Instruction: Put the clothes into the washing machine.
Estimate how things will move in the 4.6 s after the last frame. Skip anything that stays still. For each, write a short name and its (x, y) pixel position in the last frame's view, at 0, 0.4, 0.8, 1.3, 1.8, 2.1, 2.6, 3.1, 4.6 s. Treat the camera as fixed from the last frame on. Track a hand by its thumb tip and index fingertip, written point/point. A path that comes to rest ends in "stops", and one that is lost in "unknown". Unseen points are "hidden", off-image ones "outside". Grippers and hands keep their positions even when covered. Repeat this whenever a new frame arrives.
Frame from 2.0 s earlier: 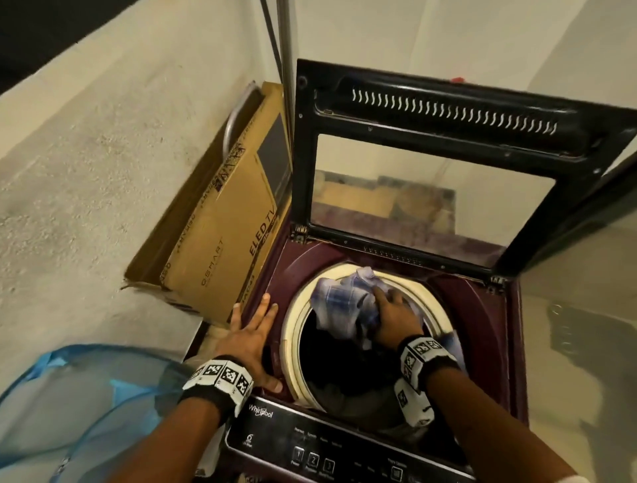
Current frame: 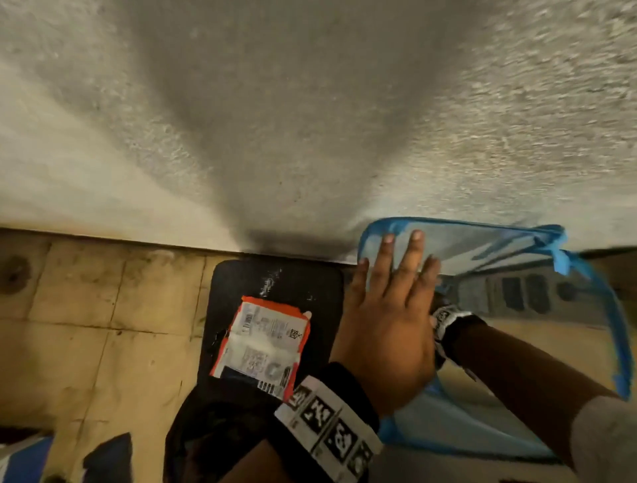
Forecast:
olive green garment: hidden hidden hidden (464, 349) outside hidden hidden hidden hidden
left hand: (432, 322)/(435, 256) (414, 316)/(408, 268) (429, 324)/(423, 280) (412, 315)/(430, 244) (519, 344)/(561, 273) outside unknown

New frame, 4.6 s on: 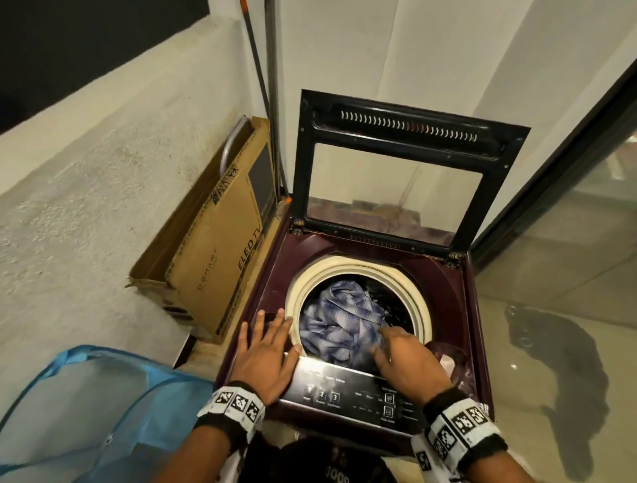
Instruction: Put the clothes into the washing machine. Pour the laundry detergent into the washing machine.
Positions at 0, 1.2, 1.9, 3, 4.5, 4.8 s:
orange detergent packet: outside outside outside outside (355, 316) (339, 319)
left hand: (298, 344)/(291, 314) outside outside outside (343, 289)/(356, 307) (321, 288)/(353, 307)
right hand: (376, 344)/(376, 329) outside outside outside (379, 258)/(373, 240) (364, 289)/(356, 249)

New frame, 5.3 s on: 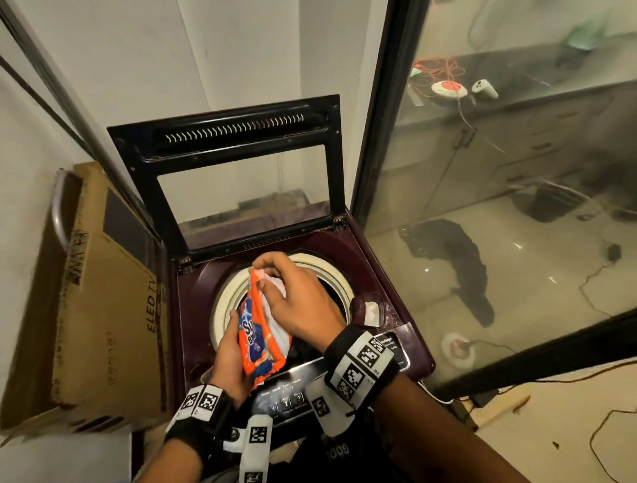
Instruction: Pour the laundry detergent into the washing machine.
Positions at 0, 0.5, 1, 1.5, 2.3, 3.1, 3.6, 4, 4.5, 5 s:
orange detergent packet: (263, 331) (272, 316) (278, 319) (273, 322) (274, 319) (279, 294) (273, 309) (266, 306) (272, 307) (284, 297)
pink plastic spoon: hidden (283, 280) (299, 334) (288, 338) (279, 318) (292, 294) (274, 329) (276, 303) (287, 307) (313, 298)
left hand: (242, 310)/(275, 315) (244, 297)/(284, 293) (250, 289)/(297, 292) (253, 292)/(286, 297) (257, 283)/(301, 294) (238, 278)/(283, 280) (229, 273)/(280, 284) (229, 278)/(282, 289) (219, 282)/(264, 280) (232, 285)/(271, 287)
right hand: (265, 280)/(256, 263) (280, 282)/(277, 272) (300, 334)/(287, 334) (294, 338)/(280, 334) (304, 334)/(284, 324) (312, 307)/(304, 295) (296, 358)/(283, 355) (288, 313)/(281, 299) (301, 305)/(292, 308) (342, 293)/(337, 293)

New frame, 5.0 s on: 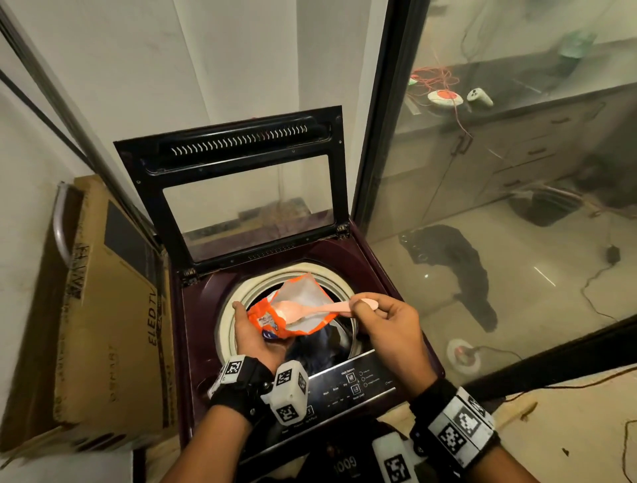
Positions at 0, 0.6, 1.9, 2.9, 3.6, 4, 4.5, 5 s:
orange detergent packet: (293, 308) (309, 317) (343, 323) (337, 326) (327, 327) (314, 327) (280, 330) (277, 330)
pink plastic spoon: (323, 309) (340, 314) (413, 319) (404, 322) (412, 312) (357, 315) hidden hidden
left hand: (240, 297)/(278, 298) (255, 299)/(292, 302) (299, 309)/(330, 321) (294, 310)/(324, 320) (281, 313)/(315, 322) (268, 317)/(304, 320) (241, 325)/(279, 325) (255, 359)/(238, 327)
right hand: (353, 303)/(348, 303) (376, 308)/(370, 306) (437, 330)/(435, 325) (414, 345)/(411, 333) (422, 329)/(417, 319) (386, 321)/(378, 311) (319, 338)/(306, 318) (312, 297)/(300, 294)

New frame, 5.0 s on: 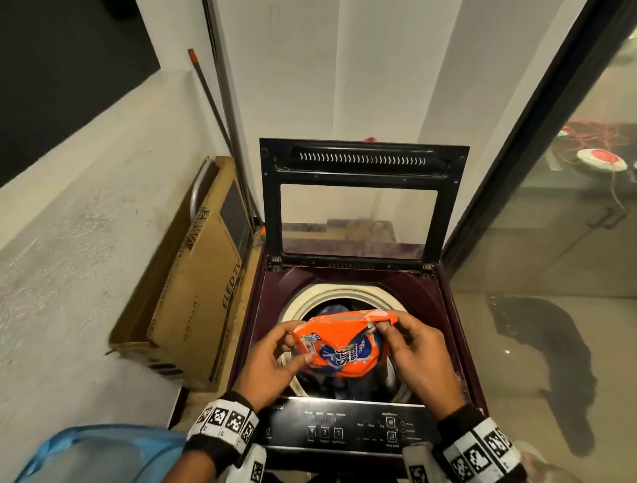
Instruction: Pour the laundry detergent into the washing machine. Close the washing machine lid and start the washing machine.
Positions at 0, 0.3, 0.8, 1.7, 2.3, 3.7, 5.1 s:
orange detergent packet: (341, 344) (352, 341) (269, 360) outside outside outside hidden
left hand: (309, 359)/(305, 324) (307, 344)/(308, 325) (235, 386)/(223, 373) outside outside outside (328, 305)/(323, 271)
right hand: (381, 325)/(372, 318) (391, 325)/(385, 321) (319, 361)/(313, 358) outside outside outside (389, 300)/(393, 269)

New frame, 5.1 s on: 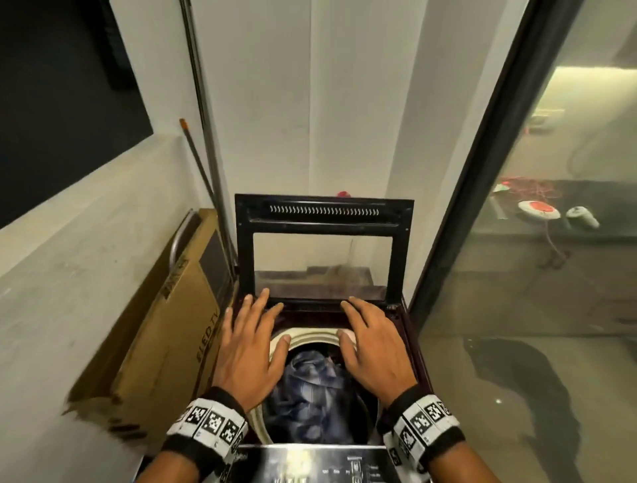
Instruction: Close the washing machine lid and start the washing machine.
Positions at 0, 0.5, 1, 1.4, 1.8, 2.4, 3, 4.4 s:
washing machine lid with glass window: (322, 254) (319, 249) (316, 251) (315, 256) (315, 285) (317, 331) (317, 351) (316, 357)
left hand: (285, 339)/(282, 308) (305, 285)/(300, 276) (293, 282)/(289, 272) (301, 277)/(297, 274) (288, 301)/(294, 278) (281, 376)/(294, 342) (277, 448)/(284, 406) outside/(253, 421)
right hand: (342, 334)/(345, 305) (343, 216)/(349, 195) (344, 196)/(350, 202) (344, 213)/(354, 217) (346, 283)/(352, 275) (345, 376)/(344, 356) (342, 440)/(341, 417) outside/(276, 467)

